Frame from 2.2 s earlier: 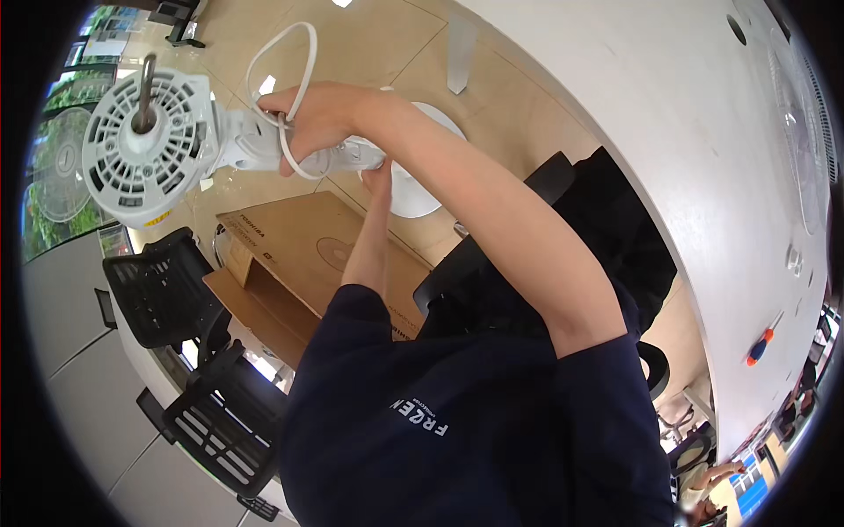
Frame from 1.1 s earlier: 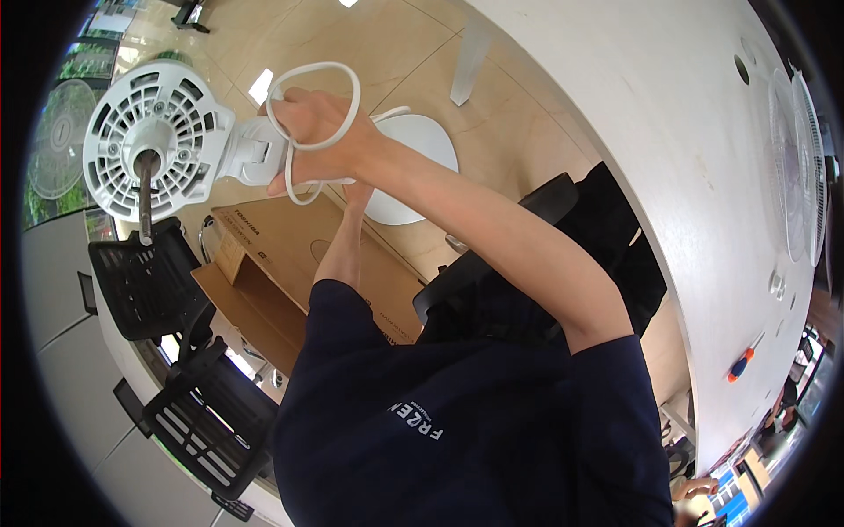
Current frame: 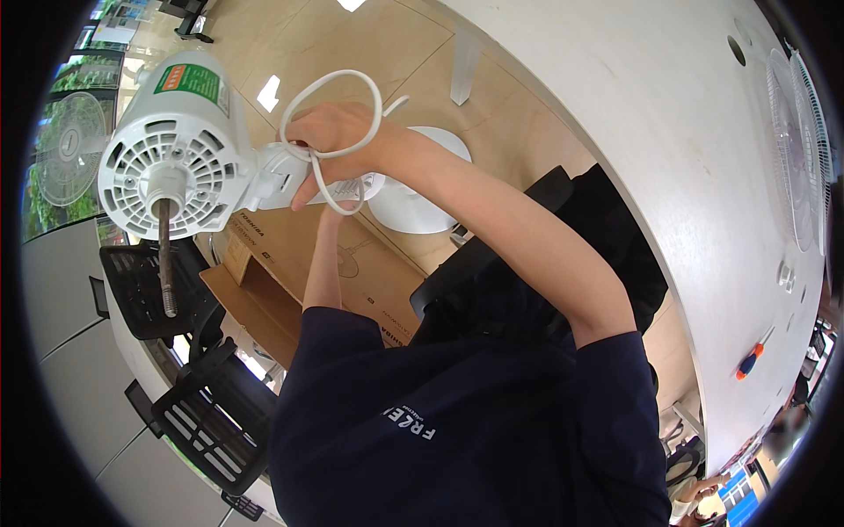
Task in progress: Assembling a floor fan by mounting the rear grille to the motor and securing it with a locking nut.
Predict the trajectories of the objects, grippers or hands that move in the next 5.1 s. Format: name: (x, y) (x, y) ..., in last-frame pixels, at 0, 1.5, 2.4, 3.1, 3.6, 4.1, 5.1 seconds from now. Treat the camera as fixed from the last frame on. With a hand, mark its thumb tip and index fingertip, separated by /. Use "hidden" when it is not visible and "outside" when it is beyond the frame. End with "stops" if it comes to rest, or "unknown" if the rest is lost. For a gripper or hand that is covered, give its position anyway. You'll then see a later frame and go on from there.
white fan stand with motor: (270, 177) (277, 164) (268, 165) (302, 128) (313, 120) (327, 114) (339, 120)
white power cord: (314, 154) (320, 142) (307, 162) (348, 125) (367, 110) (369, 112) (383, 111)
left hand: (365, 184)/(362, 170) (396, 184)/(385, 168) (398, 178)/(384, 159) (411, 147)/(386, 142) unknown
right hand: (307, 208)/(298, 151) (308, 202)/(300, 156) (292, 197)/(297, 142) (315, 169)/(313, 111) (327, 153)/(334, 102) (328, 151)/(325, 97) (339, 146)/(331, 97)

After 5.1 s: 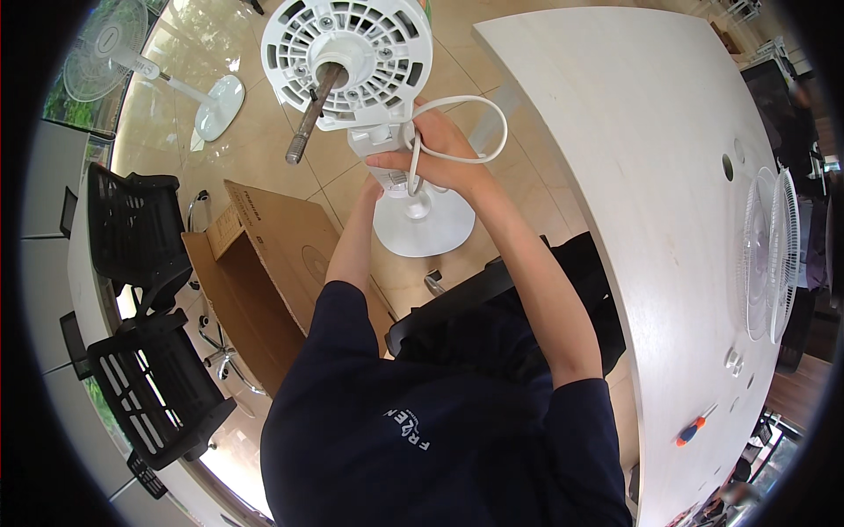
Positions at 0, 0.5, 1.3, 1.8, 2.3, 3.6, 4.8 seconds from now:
white fan stand with motor: (377, 138) (353, 158) (374, 142) (382, 144) (385, 143) (401, 135) (401, 135)
white power cord: (419, 145) (421, 151) (503, 178) (503, 196) (625, 162) (691, 175) (691, 175)
left hand: (410, 159)/(409, 150) (402, 162)/(403, 153) (400, 149)/(400, 139) (393, 162)/(398, 152) (386, 158)/(396, 152) (417, 250)/(417, 249) (773, 424)/(785, 427)
right hand: (379, 162)/(384, 115) (376, 169)/(384, 118) (479, 165)/(478, 156) (482, 195)/(484, 175) (653, 141)/(651, 139) (738, 332)/(732, 320) (753, 319)/(752, 315)

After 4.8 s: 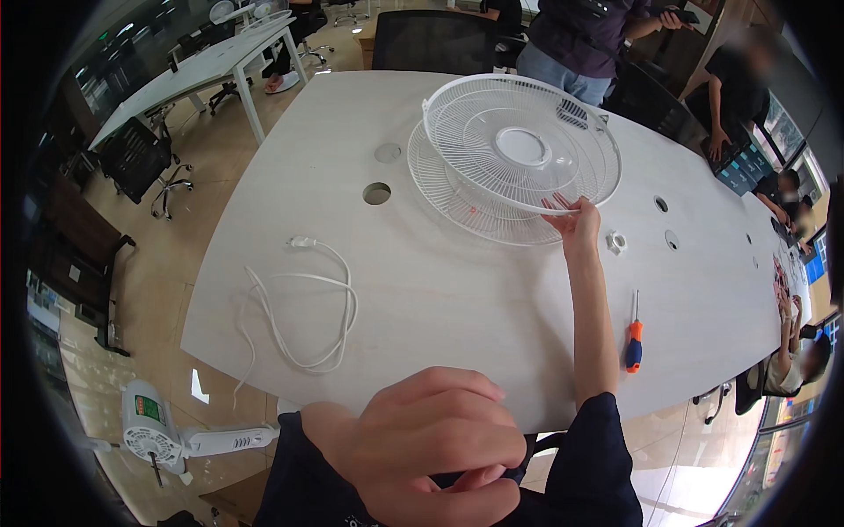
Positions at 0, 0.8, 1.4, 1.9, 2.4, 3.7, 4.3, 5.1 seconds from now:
front grille with thick white rim: (522, 145) (575, 124) (535, 137) (497, 164) stops
rear grille with perforated hub: (481, 195) (502, 180) (450, 259) (361, 297) (361, 295) (357, 297) (307, 337) (291, 317)
clear plastic fan blade: (491, 182) (504, 172) (451, 251) (361, 292) (363, 288) (523, 123) (521, 159) (504, 167)
left hand: (494, 454)/(514, 453) (454, 221)/(440, 211) (345, 303)/(339, 279) (248, 314)/(241, 297) (258, 325)/(258, 299) (249, 334)/(249, 297) (216, 415)/(201, 353) (254, 436)/(215, 393)
right hand: (575, 205)/(572, 203) (627, 199)/(624, 187) (604, 194)/(597, 192) (566, 207)/(560, 207) (585, 195)/(592, 196) (524, 116)/(517, 103) (513, 141)/(544, 138) (465, 339)/(471, 289)

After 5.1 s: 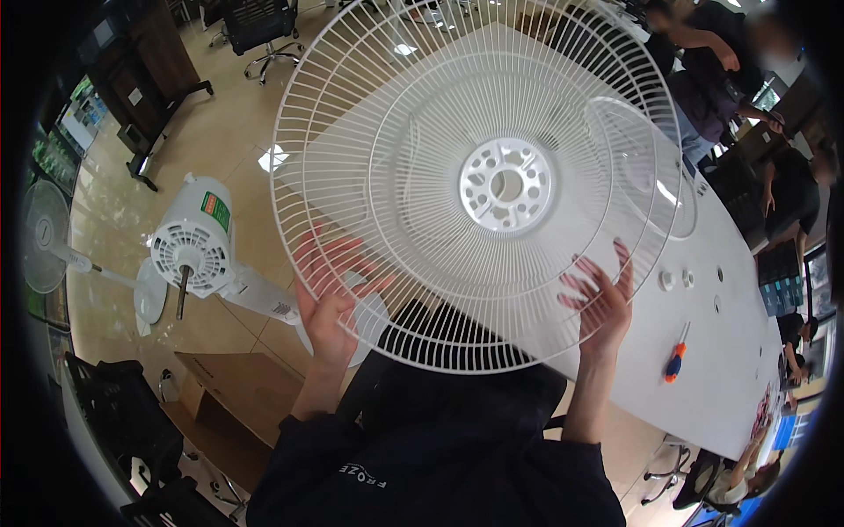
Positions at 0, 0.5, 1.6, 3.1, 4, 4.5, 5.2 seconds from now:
rear grille with perforated hub: (506, 184) (488, 256) (457, 245) (214, 301) (207, 250) (199, 246) (214, 236)
left hand: (343, 300)/(313, 235) (284, 322)/(315, 275) (265, 315)/(294, 280) (175, 402)/(166, 360) (181, 364)/(171, 338) (217, 367)/(203, 349) (252, 345)/(234, 333)
right hand: (608, 275)/(612, 244) (667, 254)/(645, 220) (603, 315)/(611, 261) (350, 211)/(353, 193) (335, 131)/(344, 111) (325, 132)/(334, 95) (302, 100)/(306, 69)

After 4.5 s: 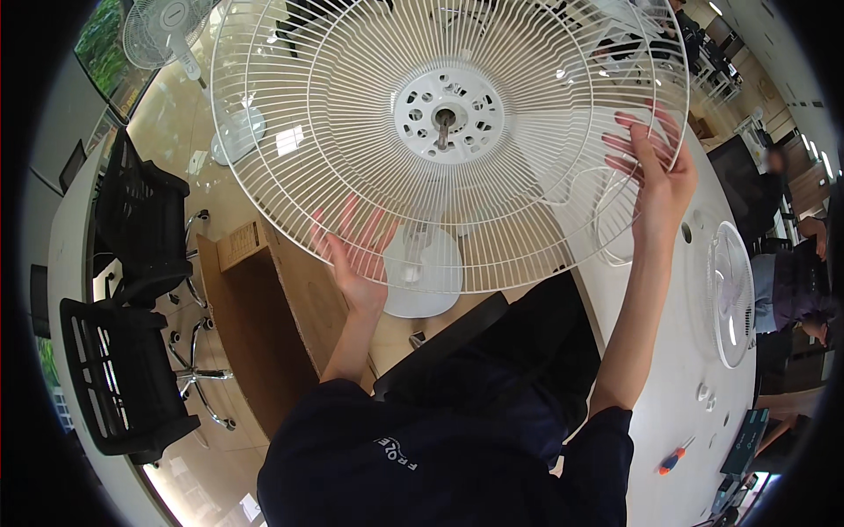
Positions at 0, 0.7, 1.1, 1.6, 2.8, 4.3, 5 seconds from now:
rear grille with perforated hub: (447, 116) (453, 120) (456, 118) (451, 114) (457, 111) (420, 109) (362, 89)
left hand: (329, 239)/(319, 213) (378, 242)/(359, 219) (404, 236)/(403, 224) (407, 230)/(411, 227) (362, 196)/(361, 190) (342, 198)/(342, 196) (315, 188)/(317, 179)
right hand: (639, 129)/(644, 108) (631, 94)/(632, 73) (631, 81)/(632, 59) (622, 69)/(625, 47) (631, 83)/(639, 68) (545, 254)/(571, 219) (710, 410)/(715, 403)

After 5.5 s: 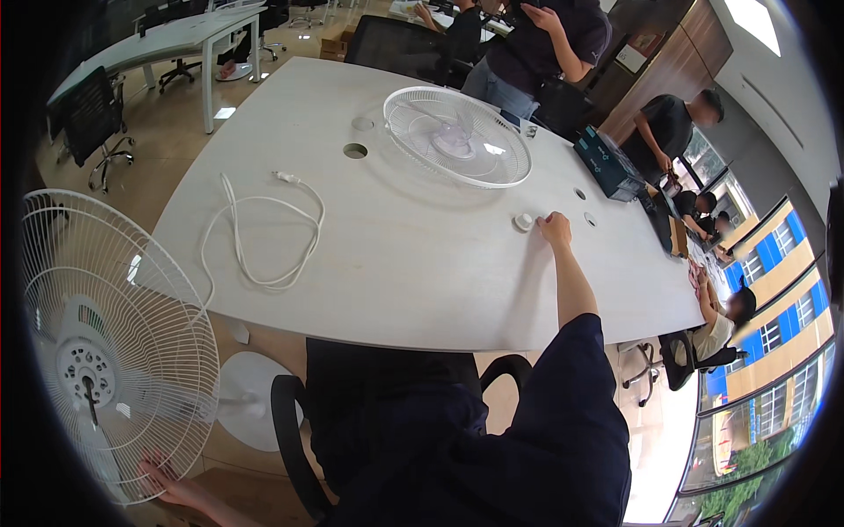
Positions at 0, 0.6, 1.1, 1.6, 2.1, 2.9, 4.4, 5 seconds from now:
rear grille with perforated hub: (86, 373) (97, 352) (107, 325) (108, 324) (110, 324) (108, 331) (92, 363) (105, 343)
white plastic locking nut: (542, 223) (314, 283) (154, 380) (110, 360) (112, 342) stops
left hand: (142, 466)/(138, 459) (147, 455)/(146, 448) (151, 448)/(152, 443) stops
right hand: (540, 218)/(546, 219) (359, 256)/(371, 225) (178, 393)/(130, 346) (121, 387)/(86, 375) (116, 373)/(88, 353) (121, 379)/(87, 366) (120, 386)/(88, 368) (121, 383)/(90, 357)

